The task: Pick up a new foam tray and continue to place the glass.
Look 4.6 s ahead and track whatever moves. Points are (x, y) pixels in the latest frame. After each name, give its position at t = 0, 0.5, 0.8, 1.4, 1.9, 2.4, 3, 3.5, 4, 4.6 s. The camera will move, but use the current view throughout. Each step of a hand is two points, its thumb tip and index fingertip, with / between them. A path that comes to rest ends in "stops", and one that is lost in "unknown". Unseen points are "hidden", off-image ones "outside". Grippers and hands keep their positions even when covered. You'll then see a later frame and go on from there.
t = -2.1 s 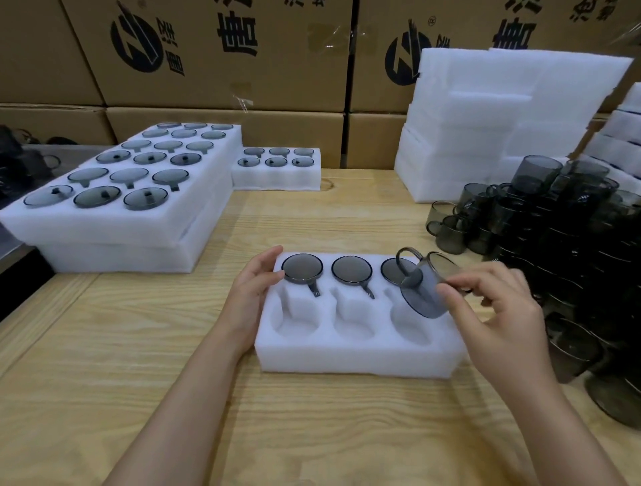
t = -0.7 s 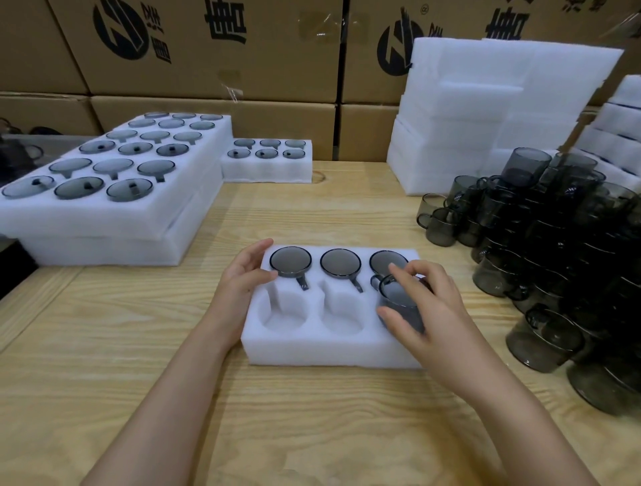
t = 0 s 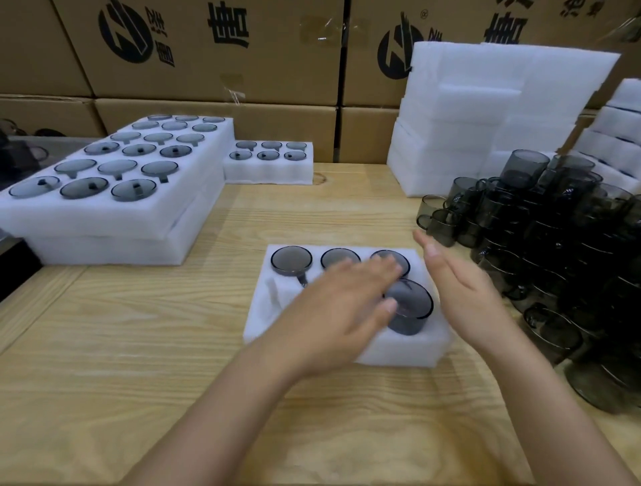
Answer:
smoky glass cup: (549, 335) (549, 335) (549, 335) (549, 335) (516, 326) (488, 318) (338, 295) (341, 298) (345, 304) (342, 312)
left hand: (390, 299)/(398, 256) (411, 368)/(381, 305) (402, 350)/(391, 308) (402, 345)/(404, 326) (227, 231)/(235, 218) (280, 274)/(272, 240) (278, 276)/(274, 241) (275, 266)/(274, 231) (326, 299)/(340, 274) (319, 300)/(326, 298)
right hand: (424, 243)/(404, 229) (394, 267)/(394, 242) (393, 246)/(394, 254) (394, 241)/(396, 242) (498, 331)/(521, 311) (475, 319)/(476, 294) (329, 294)/(327, 256) (319, 252)/(307, 252) (334, 264)/(307, 248) (322, 278)/(308, 251)

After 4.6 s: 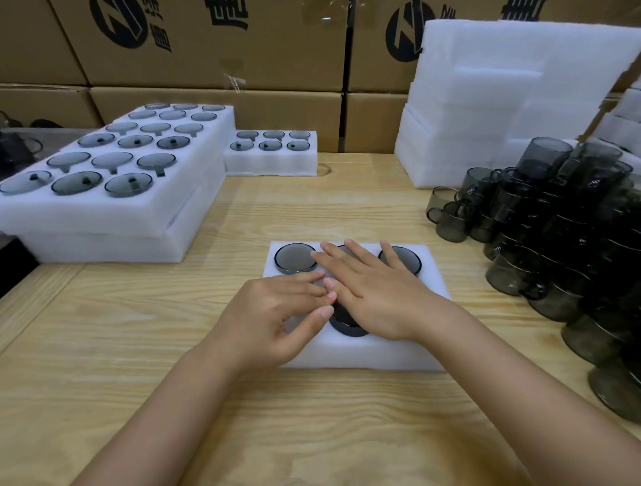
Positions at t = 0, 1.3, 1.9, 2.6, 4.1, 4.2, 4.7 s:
smoky glass cup: (512, 272) (514, 264) (491, 304) (428, 262) (282, 312) stops
left hand: (325, 303)/(332, 300) (252, 254)/(255, 232) (260, 254)/(263, 237) (274, 263)/(272, 241) (284, 301)/(280, 243) (284, 311)/(274, 243) (283, 296)/(275, 241)
right hand: (328, 278)/(312, 249) (486, 266)/(504, 257) (467, 298)/(505, 310) (400, 243)/(423, 201) (284, 254)/(297, 225) (284, 268)/(293, 239) (284, 271)/(292, 247)

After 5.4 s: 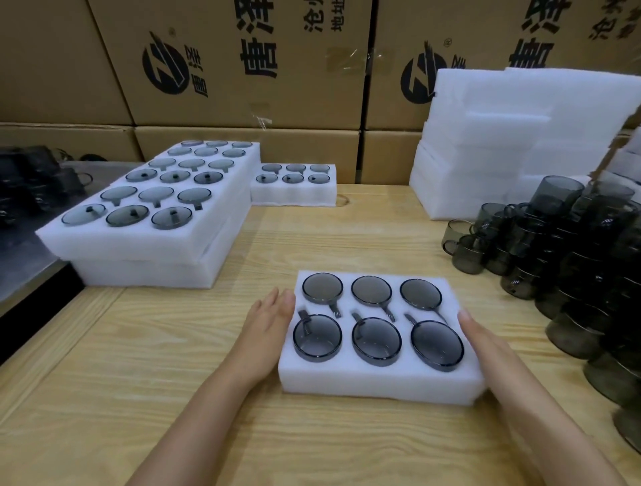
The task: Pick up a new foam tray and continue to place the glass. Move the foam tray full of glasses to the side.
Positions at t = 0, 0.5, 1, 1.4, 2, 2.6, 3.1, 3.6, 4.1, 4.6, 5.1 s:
white foam tray: (379, 335) (370, 300) (334, 191) (307, 155) (296, 161) stops
smoky glass cup: (437, 345) (425, 303) (369, 186) (334, 145) (322, 153) stops
smoky glass cup: (377, 341) (366, 299) (328, 183) (304, 145) (294, 152) stops
smoky glass cup: (317, 338) (309, 297) (291, 181) (277, 147) (267, 153) stops
white foam tray: (498, 93) (498, 93) (498, 93) (498, 93) (498, 93) (498, 93) (498, 93) (495, 95) (386, 107) (386, 290) (378, 332)
left hand: (292, 294)/(308, 296) (309, 279)/(317, 263) (288, 268)/(292, 254) (316, 281)/(320, 264) (320, 285)/(298, 244) (315, 294)/(331, 276) (320, 300)/(335, 278) (327, 303)/(334, 284) (325, 298)/(331, 289) (259, 284)/(268, 274) (317, 310)/(303, 267)
right hand: (450, 308)/(429, 314) (446, 311)/(431, 274) (380, 193)/(375, 187) (339, 148)/(340, 151) (321, 153)/(331, 160) (324, 214)/(335, 212) (478, 106)/(514, 56) (468, 98)/(495, 72) (411, 145)/(433, 108) (451, 350)/(461, 316) (470, 325)/(471, 349)

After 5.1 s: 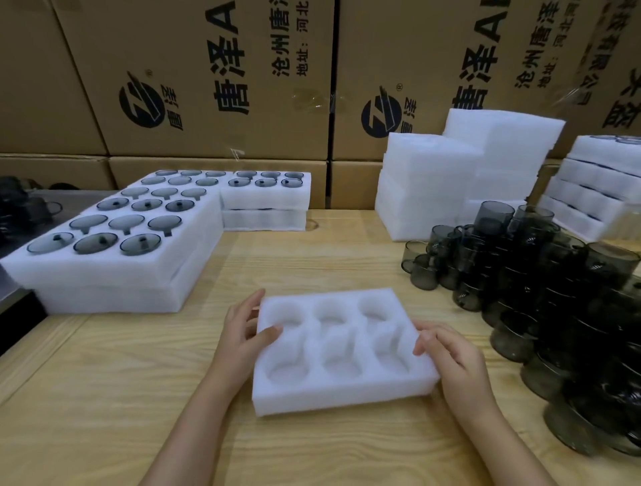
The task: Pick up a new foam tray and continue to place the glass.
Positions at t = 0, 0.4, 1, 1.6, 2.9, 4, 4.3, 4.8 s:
smoky glass cup: (443, 240) (443, 240) (439, 244) (389, 290) (381, 321) stops
smoky glass cup: (426, 272) (426, 272) (426, 272) (426, 272) (426, 272) (414, 292) (373, 259) (334, 307)
left hand: (279, 328)/(268, 288) (276, 334)/(275, 296) (274, 332)/(275, 297) stops
right hand: (417, 335)/(417, 356) (426, 256)/(429, 245) (432, 242)/(432, 228) (383, 281)/(388, 282) (341, 293)/(347, 277) (398, 279)/(417, 287) (363, 247)/(369, 229) (319, 302)/(319, 280)

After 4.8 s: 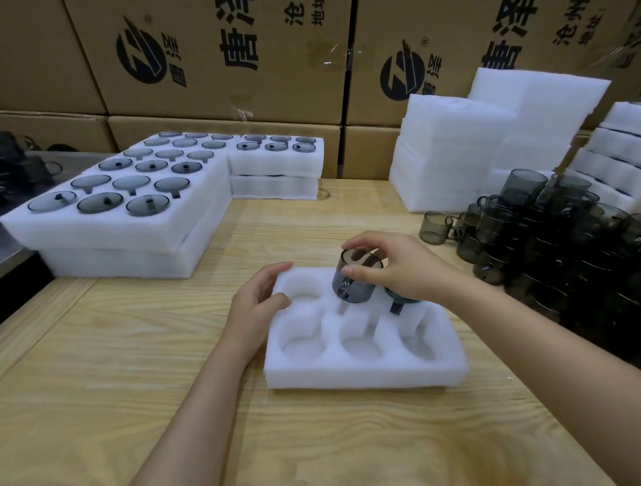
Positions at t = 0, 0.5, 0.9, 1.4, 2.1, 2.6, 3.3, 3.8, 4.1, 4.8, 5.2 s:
smoky glass cup: (357, 276) (356, 287) (354, 292) (357, 287) stops
smoky glass cup: (435, 227) (435, 227) (435, 227) (423, 236) (409, 248) (416, 253) (406, 252) (306, 263) (309, 275) (304, 289) (309, 288)
left hand: (288, 303)/(296, 268) (290, 303)/(297, 267) (289, 302)/(296, 267) (281, 281)/(293, 267) (285, 282)/(293, 267) (286, 282)/(292, 266) (290, 281)/(293, 265) (287, 282)/(295, 264) (282, 282)/(289, 261) (297, 288)/(295, 259) (296, 289)/(296, 261)
right hand: (341, 269)/(340, 247) (340, 295)/(336, 271) (308, 270)/(313, 252) (392, 206)/(399, 200) (396, 249)/(421, 255) (406, 258)/(420, 228) (394, 240)/(391, 238) (292, 251)/(290, 234) (291, 269)/(290, 247) (290, 297)/(286, 275) (443, 239)/(449, 222)

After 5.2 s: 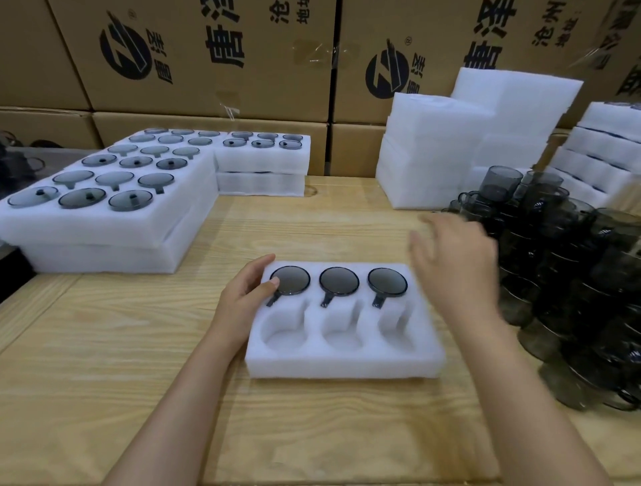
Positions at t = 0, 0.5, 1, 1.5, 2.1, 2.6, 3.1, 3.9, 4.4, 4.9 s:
smoky glass cup: (571, 218) (571, 218) (576, 218) (441, 250) (414, 310) (406, 322) stops
smoky glass cup: (515, 302) (515, 302) (515, 302) (515, 302) (515, 302) (515, 302) (515, 302) (508, 294) (471, 303) (470, 294)
left hand: (278, 282)/(278, 255) (280, 281)/(279, 257) (275, 283)/(279, 258) (280, 281)/(278, 257) (359, 279)/(361, 229) (403, 332)/(414, 294) (399, 306)/(411, 292) (247, 260)/(253, 249) (281, 280)/(275, 251) (279, 296)/(288, 254)
right hand: (418, 232)/(424, 216) (545, 227)/(581, 206) (557, 236)/(559, 237) (450, 261)/(449, 259) (419, 317)/(417, 304) (406, 331)/(401, 300) (414, 300)/(395, 305) (487, 294)/(501, 276) (461, 308)/(466, 285) (446, 293)/(477, 264)

